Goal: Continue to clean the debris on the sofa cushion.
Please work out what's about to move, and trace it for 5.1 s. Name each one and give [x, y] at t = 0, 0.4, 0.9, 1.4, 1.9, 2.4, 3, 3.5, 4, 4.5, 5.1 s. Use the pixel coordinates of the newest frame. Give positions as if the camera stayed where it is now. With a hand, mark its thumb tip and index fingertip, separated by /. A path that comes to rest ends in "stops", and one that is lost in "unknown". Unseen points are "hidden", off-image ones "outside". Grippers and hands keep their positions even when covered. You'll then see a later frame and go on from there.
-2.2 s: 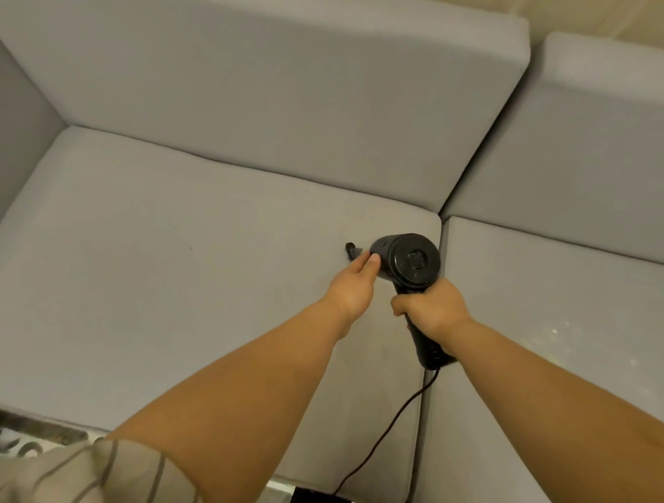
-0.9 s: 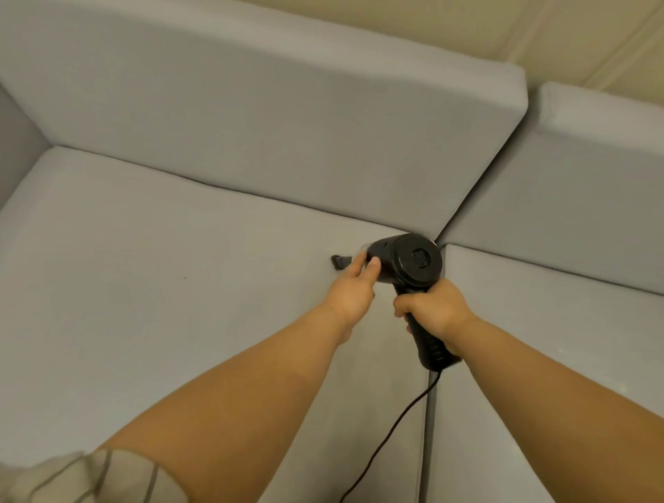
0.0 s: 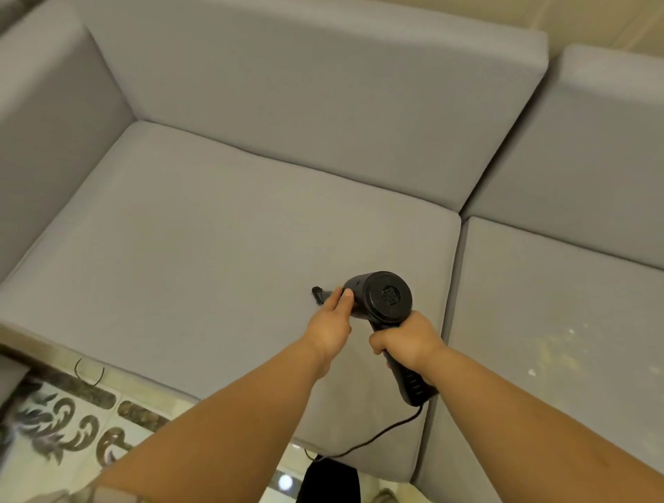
black corded handheld vacuum cleaner: [381, 306] [417, 378] [410, 393] [404, 374] [292, 351] [258, 313] [212, 283] [186, 291] [156, 306] [257, 216] [253, 197]
left hand: [350, 288]/[342, 285] [380, 359]/[367, 343] [377, 375]/[368, 357] [374, 369]/[360, 346] [255, 334]/[260, 326] [220, 295]/[236, 293] [174, 275]/[190, 271] [144, 283]/[161, 279] [110, 293]/[133, 295] [218, 206]/[231, 210] [218, 181]/[228, 193]
right hand: [374, 348]/[375, 338] [409, 434]/[409, 413] [394, 442]/[398, 426] [386, 418]/[391, 399] [280, 396]/[286, 379] [242, 350]/[255, 329] [200, 325]/[208, 310] [179, 332]/[183, 320] [143, 345]/[154, 327] [242, 251]/[258, 239] [242, 230]/[250, 221]

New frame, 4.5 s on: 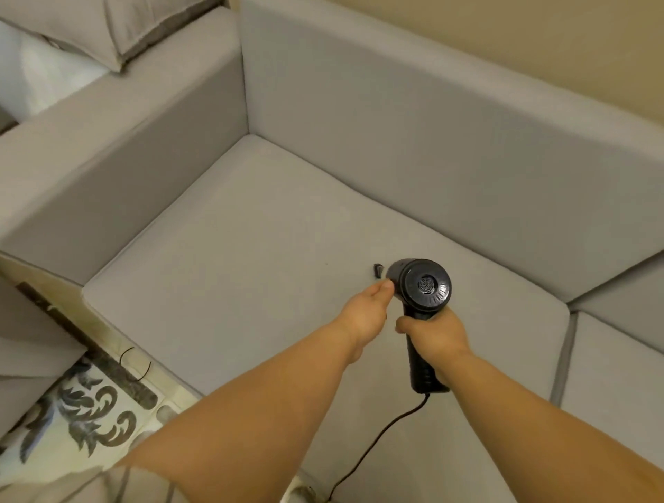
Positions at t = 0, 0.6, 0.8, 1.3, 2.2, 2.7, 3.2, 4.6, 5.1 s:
black corded handheld vacuum cleaner: [420, 295] [411, 269] [423, 261] [352, 282] [364, 420] outside outside outside outside
left hand: [392, 280]/[388, 279] [386, 248]/[377, 253] [400, 245]/[391, 247] [323, 262]/[330, 269] [324, 401]/[322, 389] outside outside outside outside
right hand: [394, 327]/[406, 314] [396, 303]/[401, 292] [404, 293]/[411, 280] [342, 314]/[347, 295] [352, 479]/[355, 456] outside outside outside outside

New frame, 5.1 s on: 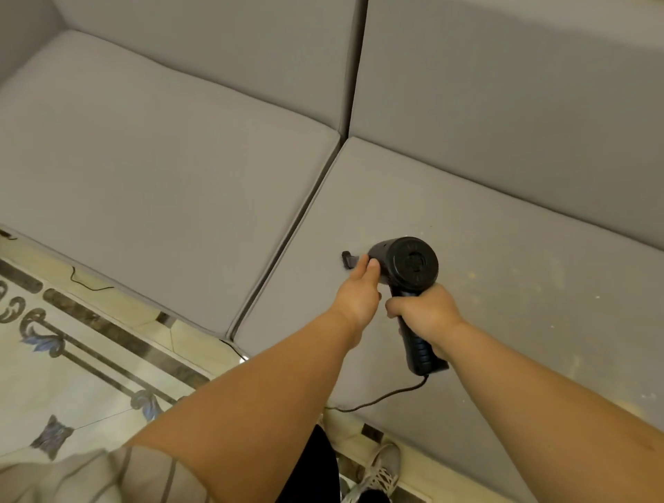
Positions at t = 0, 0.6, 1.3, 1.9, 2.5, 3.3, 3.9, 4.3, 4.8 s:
black corded handheld vacuum cleaner: [405, 272] [421, 315] [405, 295] [422, 333] [390, 302] [389, 329] [412, 327] [453, 357] [465, 308]
left hand: [376, 259]/[372, 251] [390, 303]/[381, 294] [370, 280]/[362, 276] [388, 316]/[381, 314] [355, 289]/[348, 284] [352, 317]/[344, 309] [374, 311]/[367, 305] [416, 336]/[407, 327] [433, 295]/[417, 284]
right hand: [387, 312]/[391, 299] [408, 364]/[410, 350] [391, 341]/[394, 325] [410, 386]/[412, 368] [376, 345]/[378, 330] [375, 380]/[380, 361] [399, 374]/[403, 360] [444, 404]/[445, 386] [444, 351]/[448, 336]

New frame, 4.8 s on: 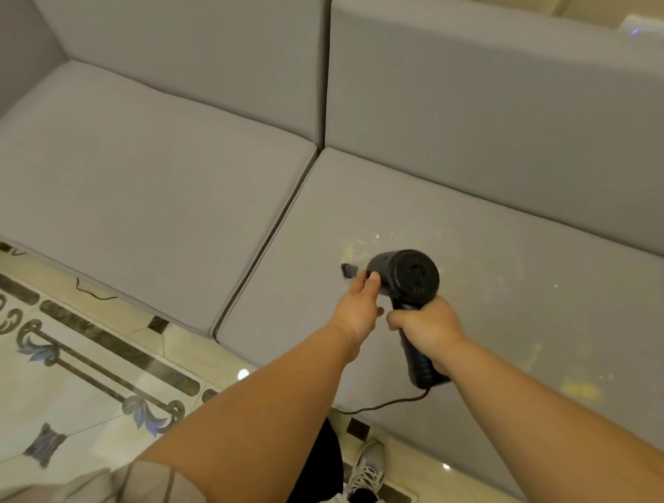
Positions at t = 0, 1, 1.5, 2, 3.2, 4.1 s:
black corded handheld vacuum cleaner: [406, 285] [377, 236] [384, 289] [388, 315] [369, 271] [362, 247]
left hand: [376, 274]/[368, 268] [351, 224]/[352, 226] [358, 276]/[356, 274] [359, 302]/[359, 298] [339, 252]/[347, 254] [334, 231]/[338, 236]
right hand: [388, 324]/[393, 311] [356, 269]/[362, 258] [363, 325]/[369, 314] [368, 355]/[373, 343] [351, 305]/[355, 294] [347, 281]/[351, 271]

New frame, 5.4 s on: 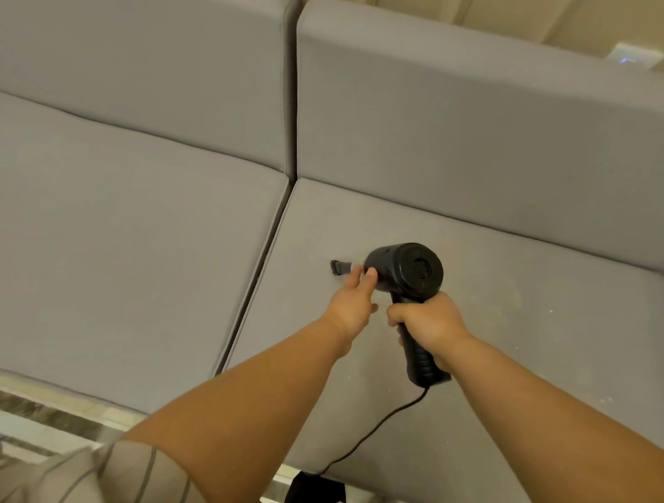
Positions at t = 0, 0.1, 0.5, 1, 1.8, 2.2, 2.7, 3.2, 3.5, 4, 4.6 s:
black corded handheld vacuum cleaner: [408, 280] [399, 267] [393, 274] [416, 360] [464, 473] [444, 460] [425, 444] [456, 489] [433, 484] [488, 481] [443, 347]
left hand: [374, 270]/[359, 263] [367, 259]/[355, 252] [360, 258]/[361, 260] [383, 343]/[378, 332] [429, 457]/[419, 433] [408, 451]/[390, 419] [389, 435]/[381, 414] [418, 479]/[411, 453] [398, 479]/[382, 449] [455, 473]/[437, 444] [412, 332]/[397, 317]
right hand: [387, 324]/[390, 315] [378, 308]/[382, 298] [377, 314]/[382, 304] [403, 404]/[406, 389] outside outside/[434, 494] [419, 499]/[420, 472] outside outside outside [425, 387]/[428, 372]

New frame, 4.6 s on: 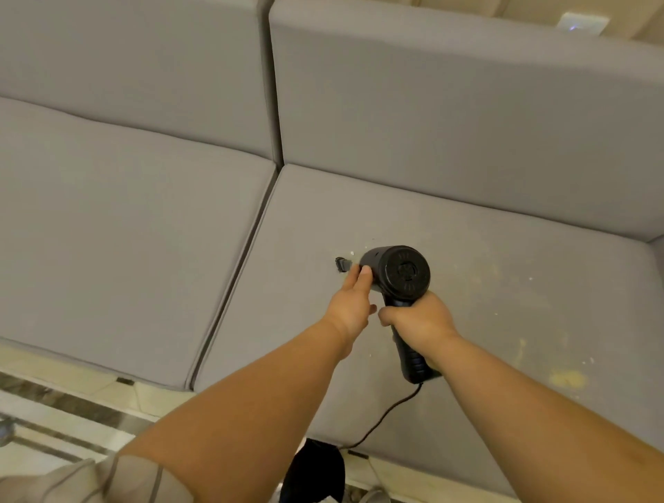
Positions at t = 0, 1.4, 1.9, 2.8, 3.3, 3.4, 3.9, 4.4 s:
black corded handheld vacuum cleaner: [397, 282] [416, 345] [399, 272] [414, 306] [394, 283] [375, 267] [358, 257] [400, 229]
left hand: [367, 267]/[360, 262] [389, 329]/[380, 325] [369, 256]/[361, 254] [386, 286]/[378, 287] [364, 267]/[354, 263] [344, 251]/[336, 249] [328, 236]/[329, 246] [372, 205]/[362, 212]
right hand: [381, 318]/[384, 305] [405, 389]/[407, 371] [385, 309]/[388, 297] [400, 344]/[403, 332] [383, 324]/[385, 312] [363, 306]/[366, 293] [348, 294]/[351, 284] [379, 264]/[383, 257]

